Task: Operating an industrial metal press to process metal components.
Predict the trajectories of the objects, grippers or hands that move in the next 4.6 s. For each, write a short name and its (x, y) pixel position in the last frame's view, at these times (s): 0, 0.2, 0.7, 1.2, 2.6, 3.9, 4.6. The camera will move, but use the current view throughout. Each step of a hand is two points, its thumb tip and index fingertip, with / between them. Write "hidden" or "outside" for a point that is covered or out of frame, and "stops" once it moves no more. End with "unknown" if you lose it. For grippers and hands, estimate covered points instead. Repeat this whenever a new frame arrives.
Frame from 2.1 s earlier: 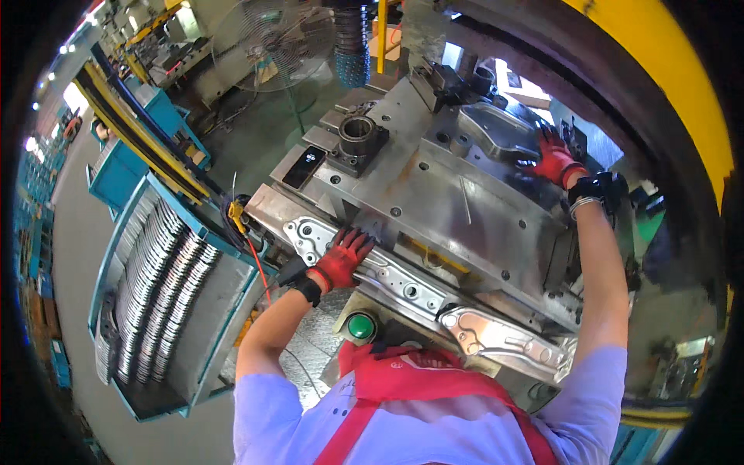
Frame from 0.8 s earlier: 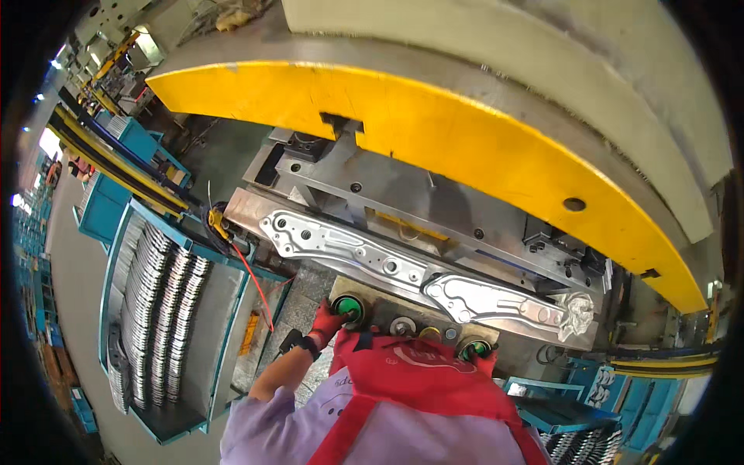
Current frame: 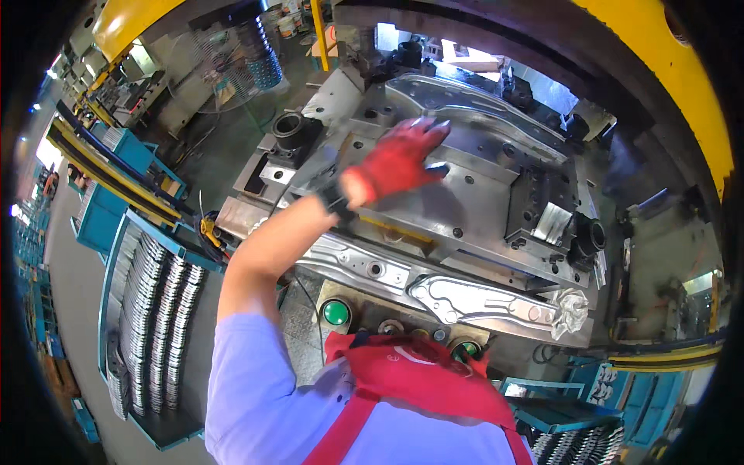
stamped metal arm panel: (479, 110) (481, 106) (486, 100) (342, 228) (309, 239) stops
stamped metal arm panel: (482, 302) (482, 302) (482, 302) (479, 303) (457, 91) (488, 115) (488, 115)
left hand: (438, 179)/(437, 136) (482, 137)/(486, 93) (490, 123)/(487, 85) (338, 249)/(346, 190) (332, 273)/(339, 234) (332, 313)/(315, 297) (341, 318)/(326, 303)
right hand: (459, 353)/(483, 344) (456, 353)/(487, 347) (454, 359)/(484, 350) (489, 327)/(508, 295) (487, 130)/(496, 83) (494, 332)/(505, 323) (457, 355)/(483, 345)

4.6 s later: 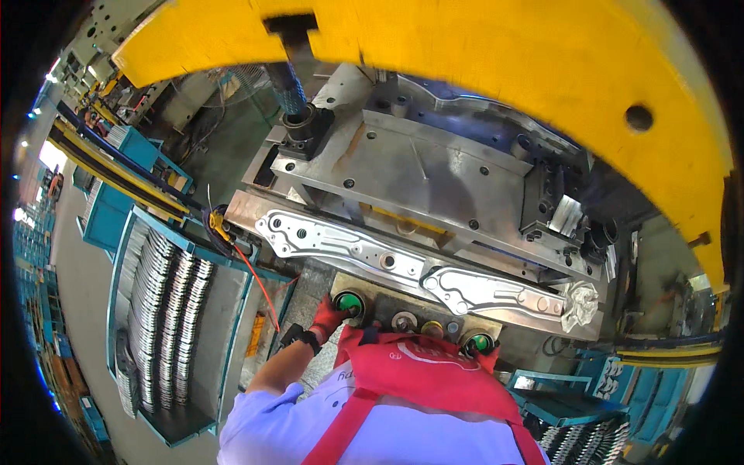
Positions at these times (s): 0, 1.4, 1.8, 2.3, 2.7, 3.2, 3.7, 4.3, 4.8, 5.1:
stamped metal arm panel: (493, 293) (493, 293) (493, 293) (493, 293) (493, 293) (493, 293) (493, 293) (491, 294) (493, 295) (505, 305)
left hand: (353, 311)/(338, 295) (502, 124)/(499, 82) (505, 121)/(497, 90) (506, 120)/(498, 89) (503, 120)/(496, 91) (502, 121)/(495, 91) (500, 118)/(491, 85) (475, 163)/(482, 120) (360, 280)/(345, 251) (361, 274)/(353, 247)
right hand: (468, 347)/(494, 337) (466, 349)/(492, 344) (467, 351)/(493, 348) (464, 353)/(488, 344) (469, 349)/(489, 343) (469, 352)/(483, 343) (474, 348)/(490, 343) (507, 321)/(529, 285) (520, 319)/(534, 281) (518, 360)/(532, 324)

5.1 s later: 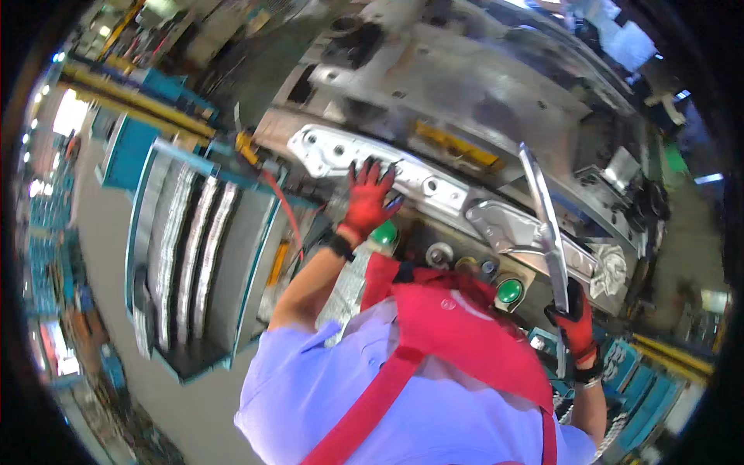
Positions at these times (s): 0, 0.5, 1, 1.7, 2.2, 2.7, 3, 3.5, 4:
stamped metal arm panel: (556, 52) (556, 52) (556, 52) (556, 52) (555, 42) (529, 22) (510, 72) (465, 180) (427, 214)
stamped metal arm panel: (551, 250) (621, 253) (659, 178) (588, 198) (589, 189) (576, 225) (519, 269) (539, 245) (544, 235)
left hand: (399, 199)/(393, 169) (477, 238)/(497, 215) (505, 244)/(533, 221) (564, 67)/(556, 17) (556, 59)/(554, 30) (539, 44)/(554, 4) (441, 117)/(441, 24) (403, 225)/(402, 133) (463, 246)/(502, 235)
right hand: (550, 314)/(567, 279) (652, 243)/(608, 227) (667, 160)/(642, 132) (581, 221)/(567, 201) (565, 221)/(555, 200) (541, 305)/(556, 263) (532, 312)/(559, 267) (549, 273)/(565, 236) (576, 253)/(589, 230)

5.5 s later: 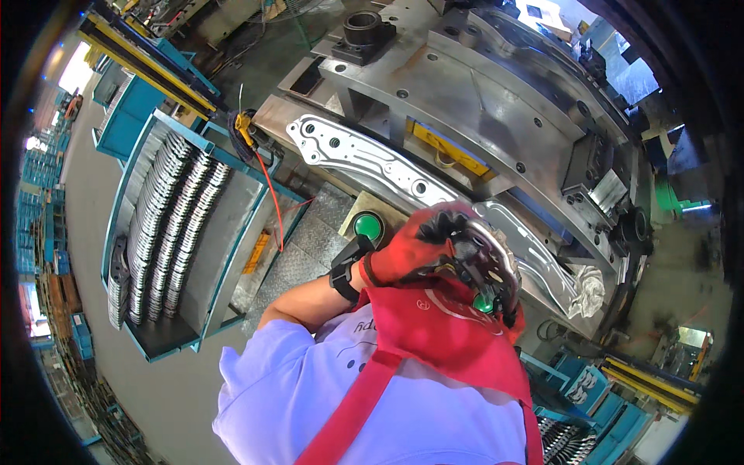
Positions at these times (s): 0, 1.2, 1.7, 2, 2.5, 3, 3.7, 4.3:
stamped metal arm panel: (482, 250) (527, 240) (503, 251) (521, 274) (594, 356) (639, 309) (634, 226) (624, 201)
left hand: (454, 253)/(474, 215) (509, 277)/(510, 202) (440, 250)/(469, 221) (459, 251)/(489, 240) (472, 268)/(499, 261) (451, 294)/(470, 277) (503, 327)/(502, 317) (502, 331)/(496, 320)
right hand: (497, 308)/(506, 293) (526, 309)/(521, 300) (461, 333)/(520, 306) (465, 340)/(519, 348) (541, 376)/(561, 385) (612, 332)/(629, 343) (623, 239)/(643, 237) (617, 215)/(629, 213)

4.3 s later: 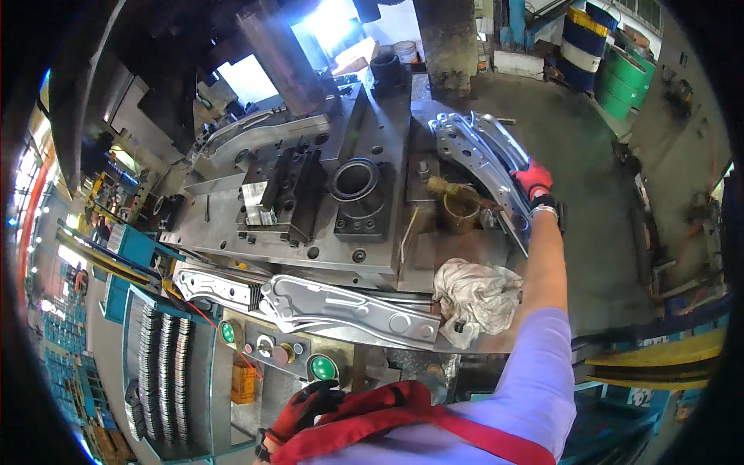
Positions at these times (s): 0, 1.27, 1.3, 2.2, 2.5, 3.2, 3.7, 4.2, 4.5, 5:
stamped metal arm panel: (509, 151) (492, 167) (491, 168) (489, 152) (491, 151) (486, 147) (481, 142) (428, 184) stops
left hand: (319, 393)/(333, 384) (350, 401)/(360, 384) (348, 398)/(359, 383) (339, 392)/(349, 382) (341, 397)/(349, 386) (350, 401)/(357, 390) (343, 396)/(351, 393) (302, 369)/(313, 359) (250, 361)/(261, 356) (217, 295)/(213, 278)
right hand: (511, 173)/(530, 157) (506, 208)/(518, 175) (509, 212)/(519, 178) (488, 202)/(508, 174) (491, 207)/(512, 168) (480, 199)/(501, 169) (495, 180)/(513, 156) (482, 212)/(485, 184) (385, 296)/(399, 274) (304, 355)/(309, 336)

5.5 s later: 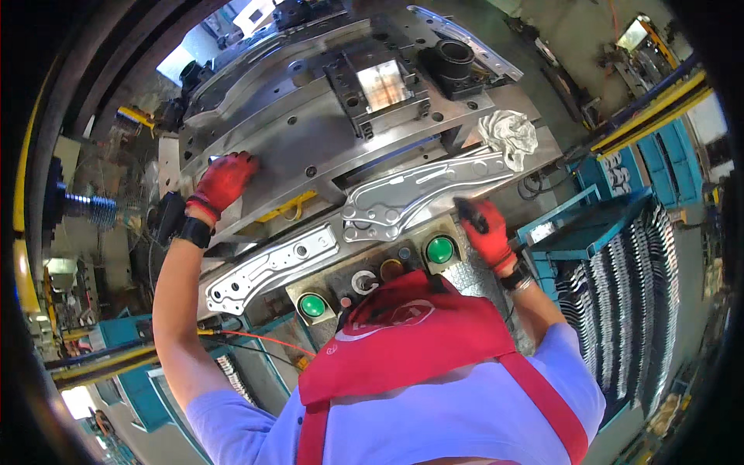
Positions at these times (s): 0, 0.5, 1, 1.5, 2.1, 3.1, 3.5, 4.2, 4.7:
thin metal rod: (217, 159) (208, 147) (157, 145) hidden hidden hidden hidden hidden hidden
small metal block: hidden (467, 140) (490, 138) (514, 172) (241, 90) (180, 78) (185, 87) (254, 169) (451, 199)
left hand: (241, 182)/(256, 164) (220, 157)/(212, 140) (161, 145)/(158, 139) (185, 97)/(180, 102) (194, 93)/(188, 98) (196, 96)/(189, 98) (200, 100)/(196, 102) (194, 109)/(189, 100) (194, 111)/(190, 98)
right hand: (462, 220)/(468, 199) (474, 122)/(474, 122) (499, 115)/(497, 117) (520, 190)/(515, 174) (250, 105)/(257, 73) (178, 88)/(177, 69) (186, 97)/(190, 76) (265, 187)/(265, 146) (458, 222)/(463, 191)

